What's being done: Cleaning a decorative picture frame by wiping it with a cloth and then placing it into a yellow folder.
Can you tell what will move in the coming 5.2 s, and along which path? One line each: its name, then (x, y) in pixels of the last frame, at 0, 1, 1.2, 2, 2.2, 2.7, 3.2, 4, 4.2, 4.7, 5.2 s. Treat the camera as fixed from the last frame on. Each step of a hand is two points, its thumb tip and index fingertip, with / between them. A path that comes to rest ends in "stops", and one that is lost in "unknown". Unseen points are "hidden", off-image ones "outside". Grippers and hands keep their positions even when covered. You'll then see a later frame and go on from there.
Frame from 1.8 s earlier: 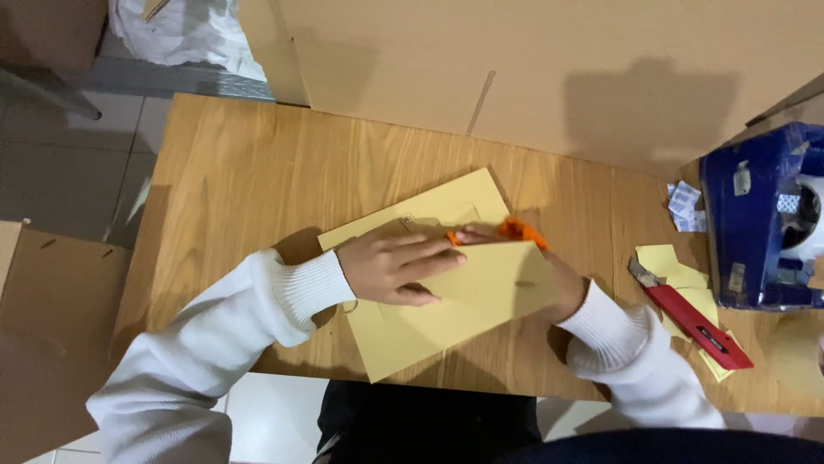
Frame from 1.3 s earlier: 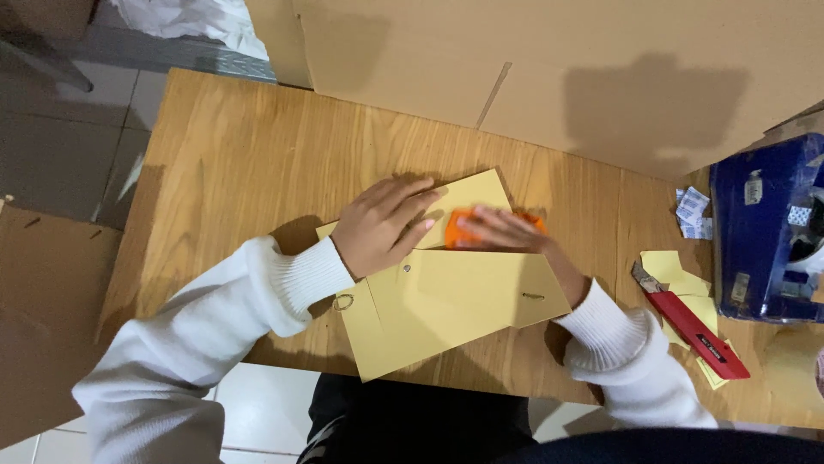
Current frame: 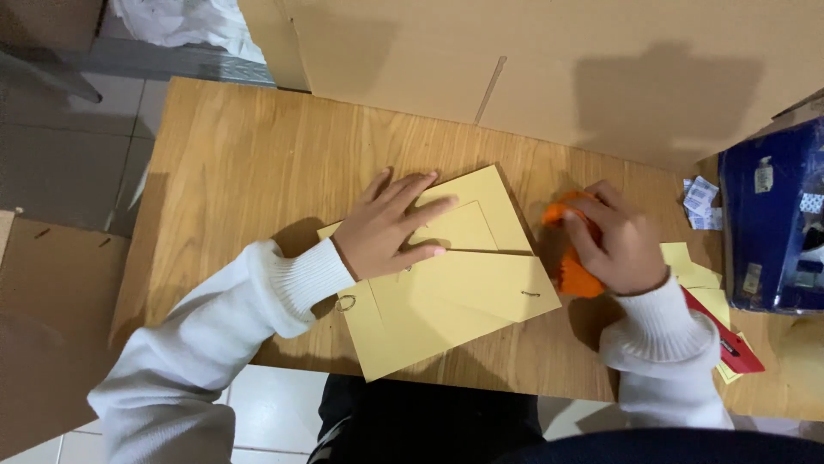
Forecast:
green and white picture frame with yellow back: (435, 272) (451, 263) (488, 224) (510, 205) (451, 222) (464, 237) (466, 226) (468, 212) (467, 213) (463, 209) (463, 196)
orange cloth: (573, 245) (571, 273) (625, 262) (563, 324) (467, 310) (486, 254) (471, 243) (463, 252) (461, 253) (453, 256) (472, 262)
left hand: (441, 250)/(453, 199) (436, 251)/(424, 159) (393, 190)/(387, 144) (443, 329)/(440, 219) (421, 377)/(478, 318) (439, 346)/(427, 322) (400, 305)/(398, 285) (373, 331)/(379, 307) (374, 331)/(382, 306) (435, 298)/(449, 258) (424, 261)/(435, 224)
right hand: (566, 219)/(559, 212) (531, 259)/(514, 227) (589, 247)/(570, 200) (531, 302)/(553, 272) (466, 342)/(455, 308) (490, 264)/(467, 222) (448, 317)/(454, 219) (442, 339)/(432, 239) (433, 327)/(426, 243) (416, 317)/(411, 238) (460, 302)/(436, 263)

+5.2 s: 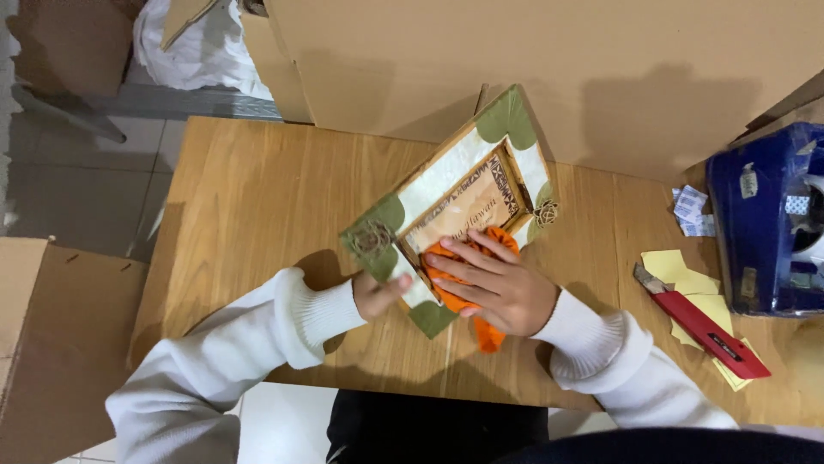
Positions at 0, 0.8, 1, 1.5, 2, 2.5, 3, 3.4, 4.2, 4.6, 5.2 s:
green and white picture frame with yellow back: (460, 215) (464, 252) (463, 249) (457, 238) (462, 232) (482, 207) (474, 158) (390, 105) (388, 102) (371, 95) (376, 97)
orange cloth: (469, 277) (530, 226) (498, 244) (529, 216) (564, 226) (566, 246) (549, 247) (541, 234) (522, 249) (517, 251) (511, 256)
left hand: (425, 279)/(435, 243) (428, 295)/(427, 286) (421, 299)/(400, 304) (407, 289)/(415, 279) (405, 274)/(407, 242) (409, 208)/(409, 202) (381, 174)/(378, 149) (309, 125)/(305, 98) (351, 160)/(295, 92) (336, 152)/(280, 83) (343, 155)/(288, 91)
right hand: (458, 316)/(434, 280) (493, 273)/(497, 215) (457, 328)/(440, 258) (511, 245)/(511, 195) (542, 217)/(576, 180) (553, 198)/(568, 202) (545, 203)/(567, 188) (541, 209)/(551, 191) (514, 228)/(518, 212) (508, 234)/(511, 217) (502, 238)/(502, 221)

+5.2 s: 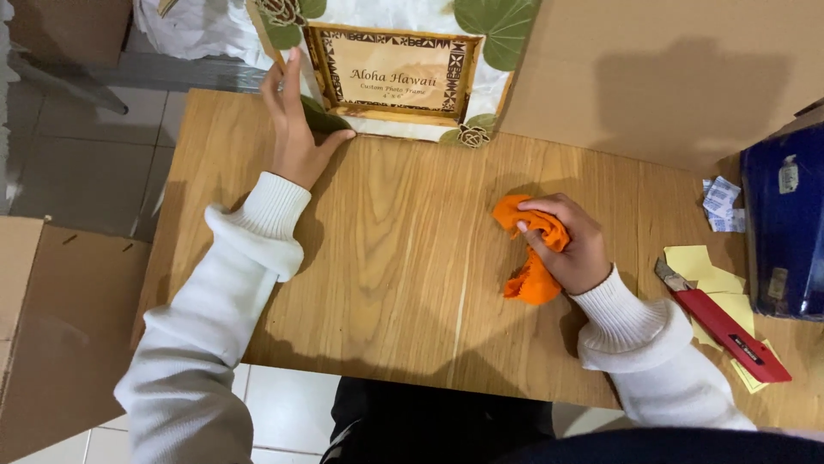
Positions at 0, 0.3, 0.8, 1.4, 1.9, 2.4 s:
orange cloth: (530, 245) (530, 246) (530, 245) (530, 245) (532, 242) (565, 214)
left hand: (354, 130)/(296, 57) (351, 123)/(284, 47) (333, 115)/(281, 45) (335, 115)/(283, 46) (340, 112)/(288, 52) (372, 131)/(359, 81)
right hand: (521, 226)/(523, 207) (522, 227)/(522, 208) (522, 226)/(522, 206) (521, 226)/(521, 205) (527, 222)/(525, 200) (547, 204)/(584, 164)

